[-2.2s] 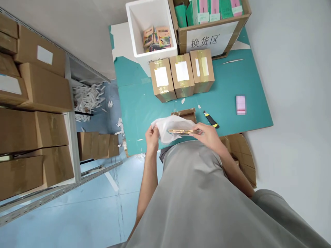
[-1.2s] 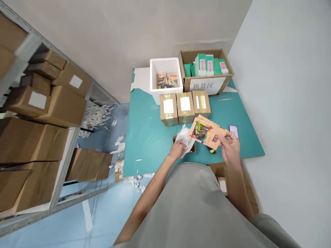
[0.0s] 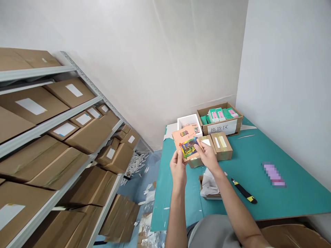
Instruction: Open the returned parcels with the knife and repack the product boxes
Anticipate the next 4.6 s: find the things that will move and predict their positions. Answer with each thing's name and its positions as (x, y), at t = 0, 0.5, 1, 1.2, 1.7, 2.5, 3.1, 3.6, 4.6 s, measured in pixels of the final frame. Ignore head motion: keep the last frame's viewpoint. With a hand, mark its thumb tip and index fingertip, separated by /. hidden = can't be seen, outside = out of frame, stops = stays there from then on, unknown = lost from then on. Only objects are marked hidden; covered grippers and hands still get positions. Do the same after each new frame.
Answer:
peach booklet with dark cover picture: (187, 143) (210, 133) (210, 134) (224, 135) (210, 137) (180, 138) (182, 148) (177, 138) (180, 137)
orange booklet with field cover picture: hidden (175, 147) (176, 146) (174, 147) (176, 144) (195, 142) (210, 138) (196, 147) (192, 146)
left hand: (181, 149)/(184, 148) (176, 148)/(175, 146) (185, 151)/(181, 156) (186, 150)/(182, 155) (185, 146)/(184, 144) (185, 151)/(176, 139) (181, 150)/(170, 143) (187, 145)/(188, 152) (188, 146)/(189, 145)
right hand: (192, 145)/(190, 146) (214, 136)/(216, 127) (207, 138)/(202, 134) (210, 138)/(212, 138) (210, 135)/(207, 136) (197, 142)/(198, 142) (215, 134)/(213, 139) (185, 152)/(183, 159) (191, 156)/(188, 145)

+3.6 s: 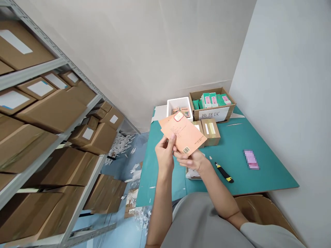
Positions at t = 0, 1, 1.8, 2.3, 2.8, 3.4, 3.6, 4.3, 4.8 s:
peach booklet with dark cover picture: (164, 123) (169, 122) (167, 127) (179, 133) (185, 133) (224, 127) (206, 134) (186, 139) (186, 112)
orange booklet with field cover picture: (185, 134) (181, 132) (186, 132) (176, 129) (166, 126) (173, 132) (179, 138) (185, 142) (180, 115)
left hand: (176, 134)/(176, 140) (177, 134)/(178, 133) (176, 138)/(177, 135) (176, 139)/(172, 129) (172, 137)/(178, 141) (167, 134)/(170, 136) (172, 137)/(174, 140) (182, 135)/(179, 132) (180, 163)/(180, 166)
right hand: (173, 141)/(169, 148) (179, 145)/(176, 133) (199, 130)/(199, 118) (187, 134)/(184, 133) (193, 129)/(191, 136) (206, 127)/(211, 133) (206, 123)/(201, 130) (187, 133)/(185, 132) (211, 153)/(212, 154)

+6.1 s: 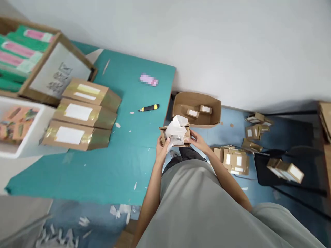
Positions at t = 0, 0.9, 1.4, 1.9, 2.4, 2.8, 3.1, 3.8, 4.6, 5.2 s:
white foam wrapping bag: (176, 130) (243, 152) outside outside hidden hidden hidden hidden hidden hidden
small open cardboard box: (175, 136) (240, 156) outside outside hidden hidden hidden hidden hidden hidden
taped cardboard parcel: (92, 95) (92, 95) (92, 95) (92, 95) (92, 95) (92, 95) (92, 95) (88, 92) (138, 118) (140, 140)
left hand: (169, 136)/(163, 134) (227, 146)/(220, 142) outside (327, 194)/(312, 189) (187, 141)/(190, 135) (129, 152)/(132, 144) (103, 156)/(109, 150) (104, 123)/(112, 124) (125, 147)/(118, 149) (147, 160)/(136, 160)
right hand: (186, 139)/(187, 128) (239, 164)/(233, 158) outside (325, 192)/(316, 186) (205, 131)/(200, 130) (148, 130)/(149, 129) (122, 123)/(126, 122) (101, 107)/(105, 88) (156, 120)/(145, 105) (154, 134)/(143, 122)

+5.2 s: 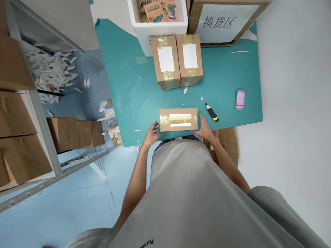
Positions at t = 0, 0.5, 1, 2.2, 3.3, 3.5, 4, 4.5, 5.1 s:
taped cardboard parcel: (178, 120) (176, 113) (176, 114) (178, 116) (176, 118) (175, 120) (183, 117) (202, 117) (183, 117)
left hand: (163, 135)/(158, 122) (163, 122)/(163, 120) (161, 127)/(161, 124) (165, 130)/(164, 125) (157, 121)/(155, 120) (153, 123)/(153, 123) (161, 117)/(162, 121) (186, 123)/(185, 120) (171, 118)/(168, 117)
right hand: (189, 131)/(196, 115) (191, 120)/(190, 117) (192, 124)/(189, 123) unknown

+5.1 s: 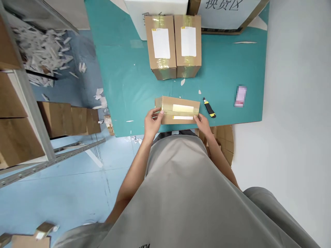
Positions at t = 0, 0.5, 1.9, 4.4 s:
taped cardboard parcel: (177, 111) (150, 112) (188, 108) (168, 111)
left hand: (163, 110)/(161, 109) (131, 114)/(132, 115) (192, 120)/(193, 108) (181, 83)/(170, 75)
right hand: (194, 114)/(194, 114) (143, 141)/(139, 121) (205, 111)/(202, 115) (202, 95)/(207, 92)

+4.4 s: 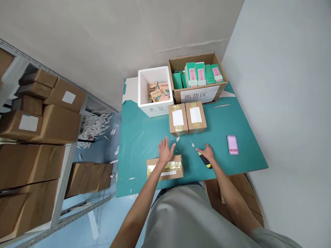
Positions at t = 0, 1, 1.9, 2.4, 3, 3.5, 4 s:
taped cardboard parcel: (165, 167) (169, 166) (168, 165) (168, 165) (172, 164) (172, 166) (162, 165)
black and yellow utility knife: (205, 160) (150, 176) (146, 175) (172, 170) (195, 167) (195, 170) (176, 178)
left hand: (175, 143)/(167, 137) (158, 177)/(157, 160) (158, 175)/(158, 159) (157, 175)/(156, 160) (163, 158)/(159, 159) (161, 159)/(158, 159) (145, 161)/(146, 164)
right hand: (197, 148)/(202, 144) (162, 170)/(167, 167) (157, 168)/(160, 165) (178, 164)/(180, 164) (196, 163)/(195, 165) (197, 167)/(199, 169) (177, 167)/(181, 169)

